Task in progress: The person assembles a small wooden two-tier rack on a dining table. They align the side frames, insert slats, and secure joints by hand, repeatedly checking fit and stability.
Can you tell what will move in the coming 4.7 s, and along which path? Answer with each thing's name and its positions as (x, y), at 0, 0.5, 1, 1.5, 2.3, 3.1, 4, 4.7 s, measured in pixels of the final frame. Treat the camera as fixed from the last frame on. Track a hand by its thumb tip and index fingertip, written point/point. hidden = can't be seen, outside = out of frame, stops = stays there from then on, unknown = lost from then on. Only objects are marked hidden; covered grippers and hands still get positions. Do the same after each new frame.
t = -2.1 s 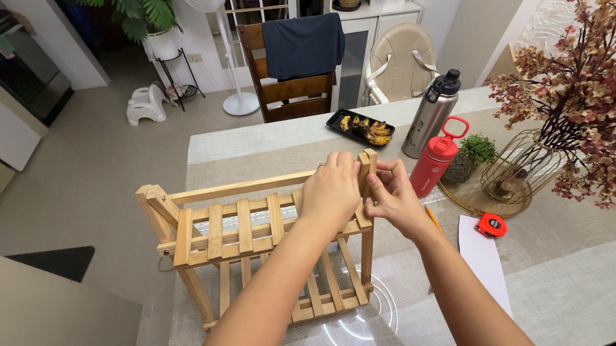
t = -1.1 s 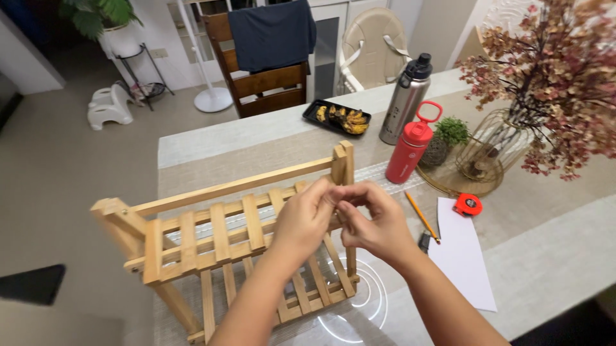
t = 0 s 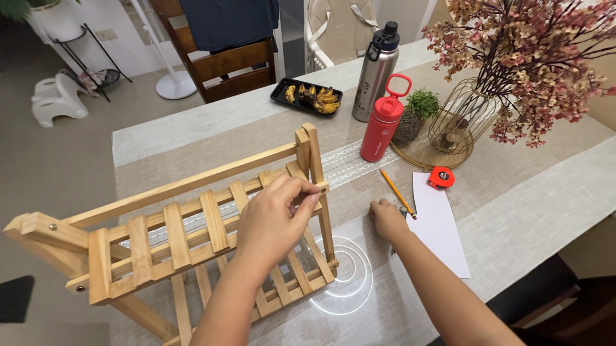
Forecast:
small metal bolt: (319, 191) (316, 189) (293, 137) hidden hidden hidden hidden hidden
left hand: (317, 196)/(315, 195) (315, 191)/(313, 188) (291, 145)/(296, 123) (299, 144)/(316, 115) (299, 143)/(314, 116) (290, 186)/(286, 163) (304, 154)/(293, 141) (305, 154)/(292, 140)
right hand: (374, 215)/(373, 213) (360, 192)/(357, 188) (311, 155)/(313, 130) (314, 154)/(318, 131) (323, 148)/(318, 137) (327, 139)/(322, 134) (331, 136)/(327, 136) (325, 139)/(326, 146)

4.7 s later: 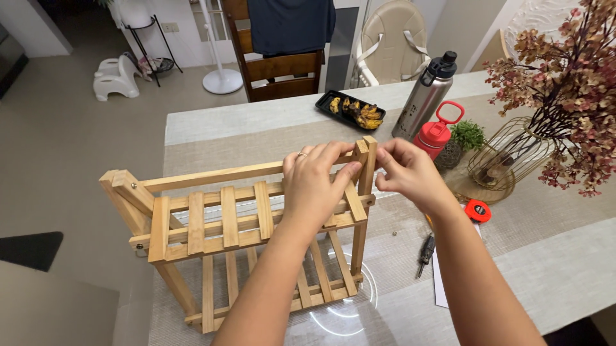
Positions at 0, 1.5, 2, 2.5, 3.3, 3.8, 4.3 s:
wooden two-tier slatted rack: (252, 233) (253, 237) (252, 225) (251, 233) (251, 233) (274, 235) (271, 228)
left hand: (361, 164)/(350, 149) (359, 167)/(350, 153) (360, 172)/(351, 158) (360, 173)/(349, 159) (357, 172)/(347, 159) (270, 194)/(258, 180) (181, 248)/(163, 232)
right hand: (377, 153)/(375, 160) (375, 163)/(375, 166) (378, 166)/(382, 168) (379, 171)/(381, 165) (377, 166)/(376, 162) (381, 166)/(384, 163) (385, 165)/(391, 162)

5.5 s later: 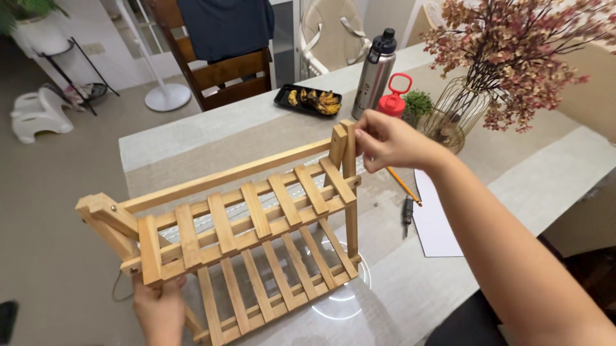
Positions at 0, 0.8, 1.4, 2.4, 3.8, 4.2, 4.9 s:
wooden two-tier slatted rack: (245, 229) (239, 230) (240, 240) (239, 233) (237, 243) stops
left hand: (167, 275)/(153, 264) (158, 300)/(109, 290) (312, 170)/(303, 146) (323, 144)/(314, 135) (313, 183)/(331, 157) (317, 182)/(325, 154) (315, 180)/(322, 151)
right hand: (352, 134)/(357, 141) (351, 136)/(352, 142) (344, 135)/(352, 146) (340, 141)/(343, 141) (348, 145)/(348, 149) (352, 150)/(349, 143) (347, 148)/(345, 145)

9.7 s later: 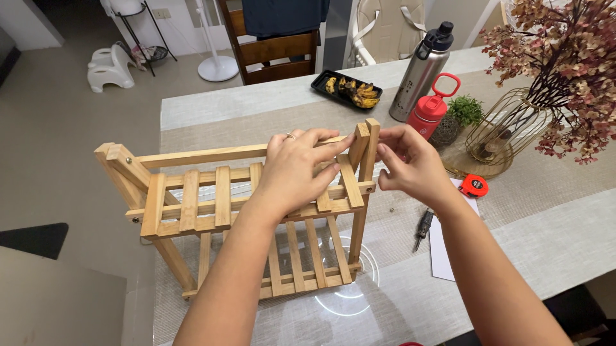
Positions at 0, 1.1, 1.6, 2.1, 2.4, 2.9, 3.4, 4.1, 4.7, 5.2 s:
wooden two-tier slatted rack: (248, 212) (247, 212) (248, 211) (244, 213) (245, 214) (253, 218) (269, 214) (269, 217) (263, 219) (256, 216)
right hand: (378, 149)/(377, 142) (387, 160)/(382, 143) (383, 157)/(381, 137) (385, 151)/(380, 135) (383, 145)/(375, 141) (389, 136)/(385, 126) (393, 154)/(393, 126) (396, 138)/(393, 144) (395, 136)/(389, 139) (388, 136)/(383, 143)

